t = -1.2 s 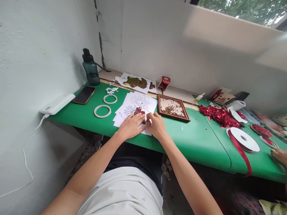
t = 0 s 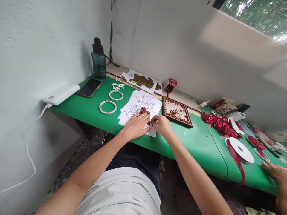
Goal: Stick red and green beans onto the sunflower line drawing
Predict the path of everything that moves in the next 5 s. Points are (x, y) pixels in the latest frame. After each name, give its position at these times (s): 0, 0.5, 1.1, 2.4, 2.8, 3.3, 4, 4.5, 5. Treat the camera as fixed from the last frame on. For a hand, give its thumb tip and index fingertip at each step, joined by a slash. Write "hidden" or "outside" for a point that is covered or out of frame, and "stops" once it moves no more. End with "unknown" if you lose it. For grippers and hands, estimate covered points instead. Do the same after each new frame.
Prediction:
left hand: (150, 127)/(152, 118) (150, 127)/(152, 119) (150, 127)/(152, 115) (150, 127)/(150, 118) (150, 127)/(151, 118) (151, 127)/(151, 114) (154, 106)/(158, 107) (149, 111)/(151, 114) (151, 112)/(153, 116)
right hand: (154, 121)/(151, 123) (155, 125)/(151, 125) (158, 123)/(153, 119) (155, 126)/(150, 122) (158, 124)/(152, 121) (159, 122)/(154, 119) (156, 114)/(154, 114) stops

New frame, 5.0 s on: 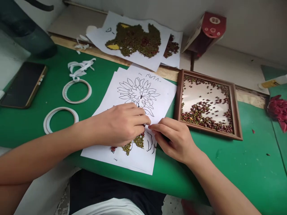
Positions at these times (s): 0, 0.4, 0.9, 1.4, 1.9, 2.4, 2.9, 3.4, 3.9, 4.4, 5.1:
left hand: (139, 127)/(144, 134) (136, 126)/(140, 132) (137, 127)/(140, 133) (138, 130)/(141, 132) (137, 131)/(142, 133) (135, 131)/(140, 134) (134, 134)/(143, 138) stops
right hand: (156, 129)/(148, 128) (155, 130)/(148, 130) (155, 133)/(147, 132) (157, 133)/(150, 131) (157, 137)/(154, 138) (156, 136)/(148, 131) stops

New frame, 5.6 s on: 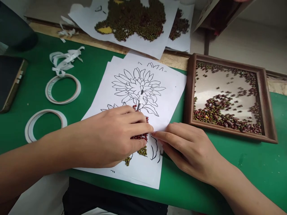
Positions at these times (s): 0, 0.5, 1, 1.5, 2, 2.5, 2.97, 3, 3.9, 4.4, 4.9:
left hand: (133, 142)/(146, 145) (146, 135)/(164, 115) (151, 136)/(160, 106) (151, 138)/(158, 106) (149, 138)/(158, 106) (150, 138)/(160, 109) (150, 137)/(159, 108) (149, 137)/(159, 109) (150, 138)/(157, 107) (152, 138)/(157, 106) (152, 140)/(157, 106)
right hand: (163, 140)/(153, 135) (163, 138)/(154, 137) (156, 137)/(149, 137) (153, 137)/(148, 136) (151, 137)/(148, 137) (153, 138)/(147, 137) (154, 136)/(148, 137) (154, 136)/(148, 137) (153, 135)/(149, 136) (154, 135)/(149, 136) (157, 136)/(151, 138)

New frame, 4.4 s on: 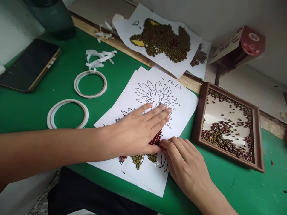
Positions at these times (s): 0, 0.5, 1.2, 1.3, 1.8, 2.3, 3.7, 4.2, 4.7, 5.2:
right hand: (165, 146)/(160, 145) (168, 147)/(163, 148) (167, 149)/(161, 147) (167, 149)/(161, 148) (165, 148)/(160, 148) (191, 149)/(187, 148) (173, 164)/(169, 167) (169, 147)/(166, 147) (166, 145)/(161, 146) (169, 149)/(163, 148)

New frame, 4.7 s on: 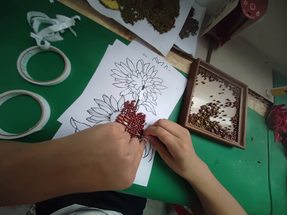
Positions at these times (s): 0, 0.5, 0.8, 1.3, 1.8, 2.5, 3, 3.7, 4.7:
left hand: (131, 154)/(134, 149) (132, 149)/(135, 147) (133, 151)/(132, 149) (131, 151)/(131, 149) (131, 151)/(133, 148) (139, 152)/(153, 145) (140, 156)/(149, 148) unknown
right hand: (150, 133)/(145, 135) (153, 137)/(147, 137) (155, 140)/(145, 138) (154, 141)/(145, 137) (168, 137)/(159, 129) (214, 107)/(233, 85) (214, 107)/(226, 87) (216, 106)/(216, 88) (159, 147)/(172, 135)

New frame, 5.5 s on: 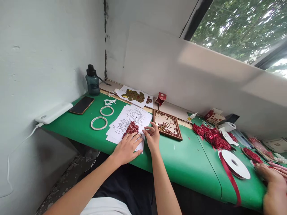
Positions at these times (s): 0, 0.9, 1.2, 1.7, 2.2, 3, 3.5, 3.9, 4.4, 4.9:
left hand: (142, 149)/(143, 139) (138, 131)/(142, 132) (139, 132)/(141, 133) (139, 131)/(139, 132) (139, 129)/(139, 131) (139, 128)/(139, 131) (140, 130)/(140, 132) stops
right hand: (144, 130)/(150, 123) (142, 130)/(149, 122) (141, 131)/(147, 122) (141, 131)/(143, 127) (142, 131)/(141, 130) (143, 130)/(143, 127) stops

